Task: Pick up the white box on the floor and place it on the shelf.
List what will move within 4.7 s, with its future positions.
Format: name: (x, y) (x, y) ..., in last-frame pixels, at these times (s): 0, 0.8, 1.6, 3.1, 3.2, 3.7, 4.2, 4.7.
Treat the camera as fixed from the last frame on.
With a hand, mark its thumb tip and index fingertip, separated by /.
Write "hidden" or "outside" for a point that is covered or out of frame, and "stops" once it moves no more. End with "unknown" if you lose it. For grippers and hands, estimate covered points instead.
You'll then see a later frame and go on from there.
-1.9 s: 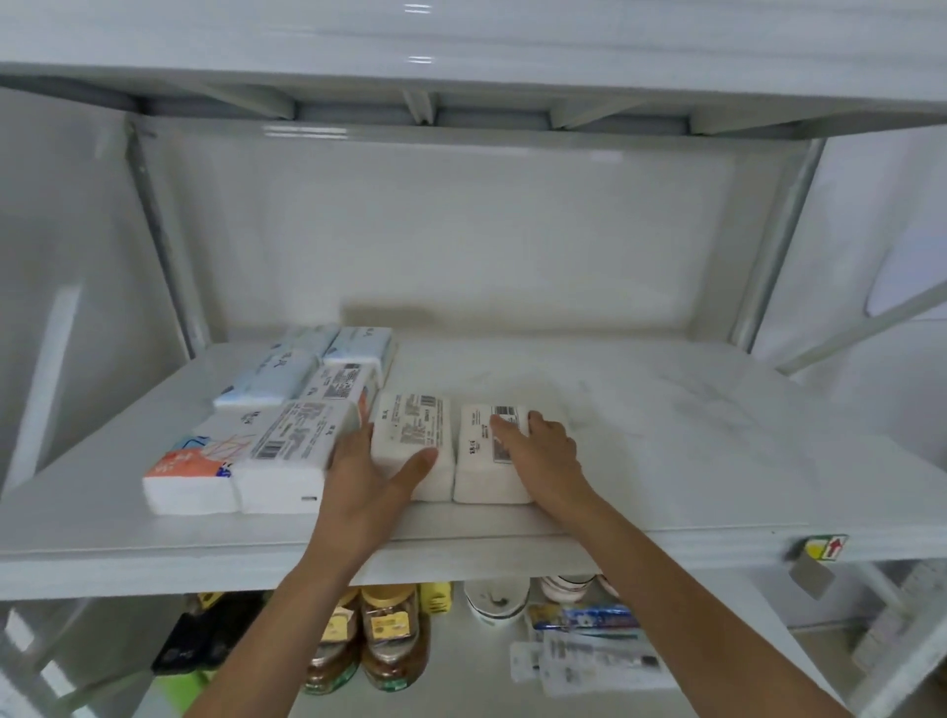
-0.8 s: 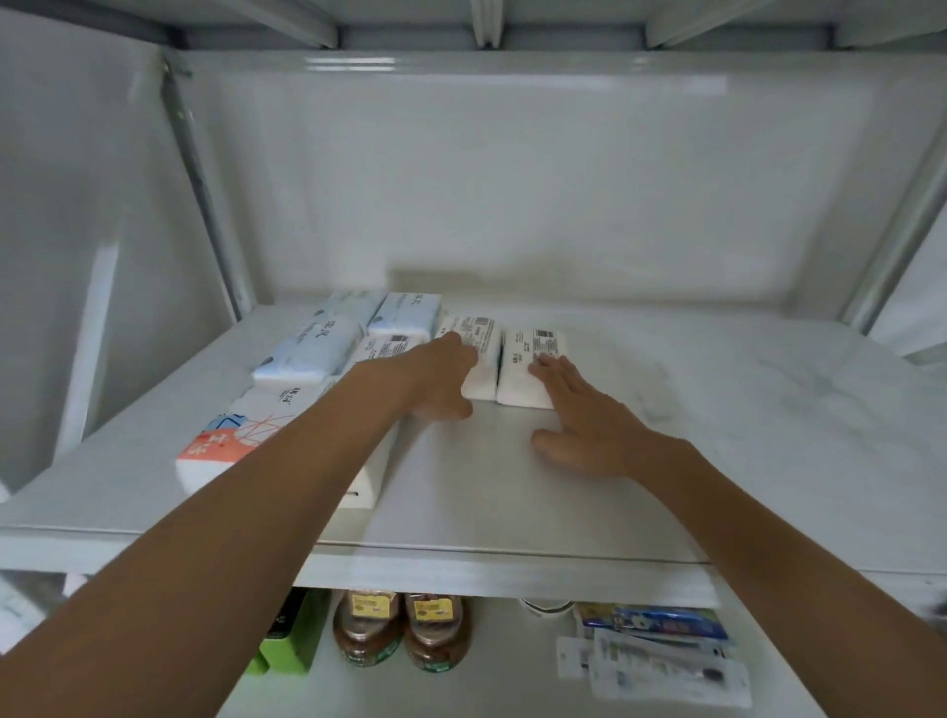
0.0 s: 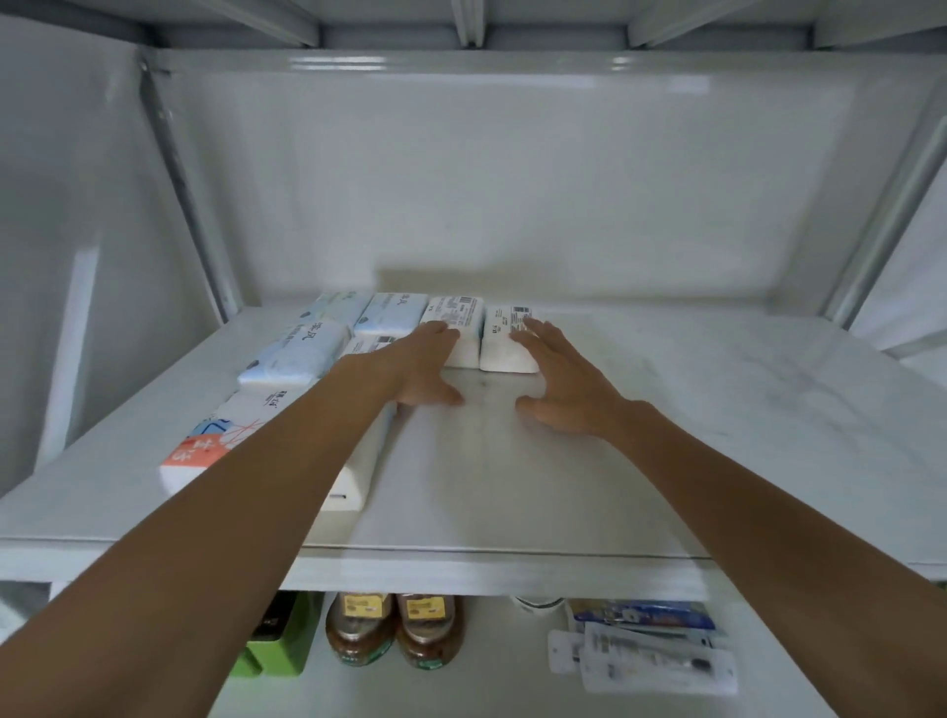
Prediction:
left hand: (463, 395)/(454, 324) outside/(300, 700) outside outside outside outside outside outside
right hand: (521, 402)/(516, 331) outside/(509, 653) outside outside outside outside outside outside

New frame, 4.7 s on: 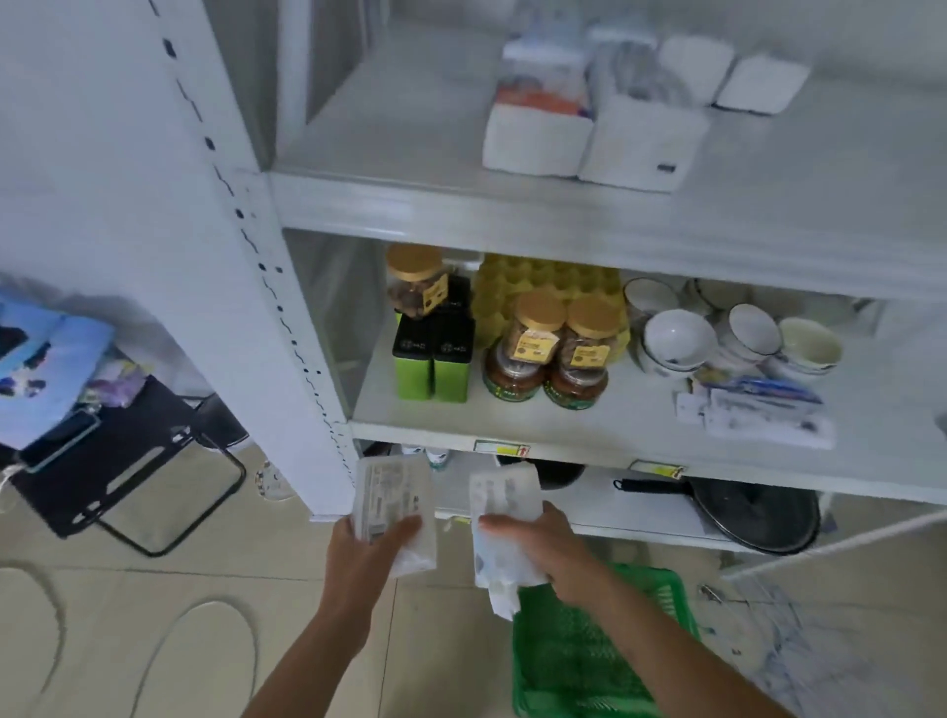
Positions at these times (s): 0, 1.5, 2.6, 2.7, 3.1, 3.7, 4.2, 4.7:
white tissue pack with black print: (395, 511) (811, 148) (758, 144) (757, 140) (739, 122) (724, 87) (731, 74) (730, 75)
pale blue tissue pack with torn end: (507, 527) outside (921, 146) (915, 148) (865, 137) (808, 101) (806, 92) (801, 92)
left hand: (424, 528)/(388, 522) (876, 168)/(810, 128) (772, 167)/(753, 125) (766, 162)/(757, 116) (755, 128)/(750, 80) (730, 95)/(725, 56) (747, 35)/(732, 7) (592, 36)/(532, 18)
right hand: (480, 531)/(492, 524) outside/(928, 121) outside/(934, 91) (945, 197)/(931, 89) (863, 196)/(889, 81) (804, 151)/(853, 87) (805, 137)/(839, 86) (802, 130)/(836, 89)

